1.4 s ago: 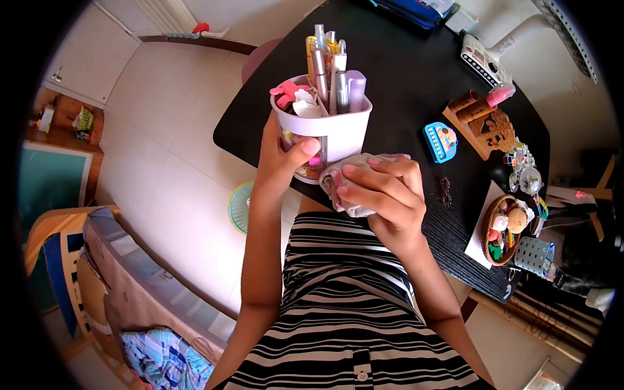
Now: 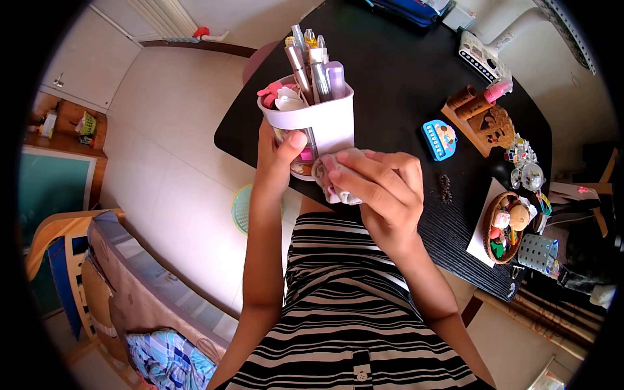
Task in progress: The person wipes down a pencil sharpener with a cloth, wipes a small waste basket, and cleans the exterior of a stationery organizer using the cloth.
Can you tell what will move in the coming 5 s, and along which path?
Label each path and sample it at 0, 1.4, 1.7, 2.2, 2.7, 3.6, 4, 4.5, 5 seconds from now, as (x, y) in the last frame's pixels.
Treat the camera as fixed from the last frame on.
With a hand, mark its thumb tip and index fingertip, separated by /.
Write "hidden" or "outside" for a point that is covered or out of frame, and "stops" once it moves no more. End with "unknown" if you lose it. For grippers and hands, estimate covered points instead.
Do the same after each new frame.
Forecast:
lavender stationery organizer with pens: (312, 123) (323, 129) (337, 130) (332, 123) (320, 126) (337, 133) (337, 130) (325, 123) (309, 119)
pink and white cloth: (339, 177) (382, 189) (389, 192) (383, 203) (362, 217) (396, 195) (394, 198) (380, 195) (400, 156)
left hand: (296, 133)/(295, 95) (320, 149)/(291, 92) (333, 152)/(298, 95) (306, 138)/(291, 82) (307, 163)/(285, 97) (308, 165)/(320, 98) (306, 161)/(313, 98) (259, 140)/(295, 90) (245, 123)/(284, 75)
right hand: (345, 188)/(334, 171) (394, 164)/(390, 129) (399, 169)/(400, 136) (381, 188)/(390, 149) (351, 215)/(363, 174) (395, 182)/(407, 146) (392, 186)/(406, 149) (373, 189)/(388, 150) (394, 146)/(415, 117)

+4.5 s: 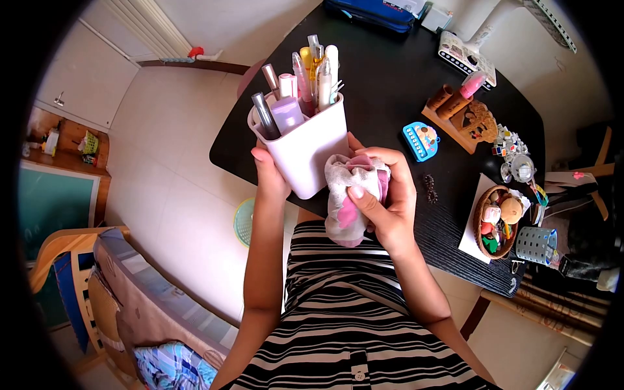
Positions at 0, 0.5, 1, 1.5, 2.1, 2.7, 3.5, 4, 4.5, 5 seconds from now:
lavender stationery organizer with pens: (301, 136) (290, 133) (285, 131) (280, 127) (278, 132) (283, 130) (289, 133) (305, 129) (353, 130) (339, 134)
pink and white cloth: (353, 197) (372, 160) (344, 165) (311, 186) (324, 173) (329, 166) (330, 161) (365, 141) (383, 164) (393, 151)
left hand: (244, 154)/(277, 107) (231, 141)/(266, 94) (235, 140)/(268, 90) (225, 141)/(258, 110) (221, 143)/(252, 102) (238, 140)/(262, 87) (246, 141)/(270, 88) (263, 135)/(291, 89) (318, 129)/(335, 87) (294, 134)/(334, 90)
right hand: (346, 191)/(358, 155) (366, 150)/(384, 121) (337, 167)/(346, 134) (312, 202)/(307, 168) (325, 183)/(323, 153) (323, 177)/(327, 143) (325, 168)/(330, 134) (353, 133)/(372, 105) (369, 174)/(384, 139) (382, 157)/(399, 120)

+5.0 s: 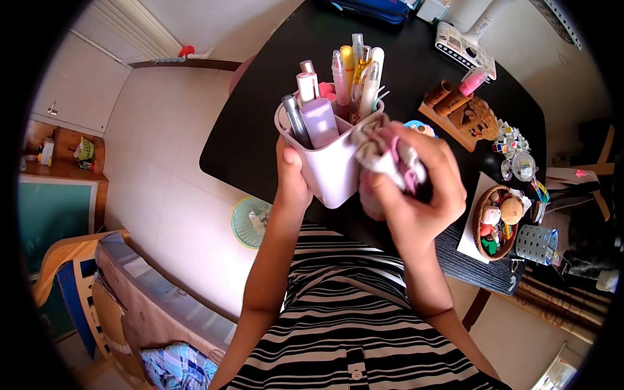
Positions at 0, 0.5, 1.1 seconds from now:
pink and white cloth: (386, 162) (377, 161) (373, 165)
left hand: (277, 149)/(323, 92) (280, 153)/(312, 83) (260, 154)/(315, 94)
right hand: (374, 168)/(393, 128) (362, 168)/(379, 129) (359, 177)/(379, 133)

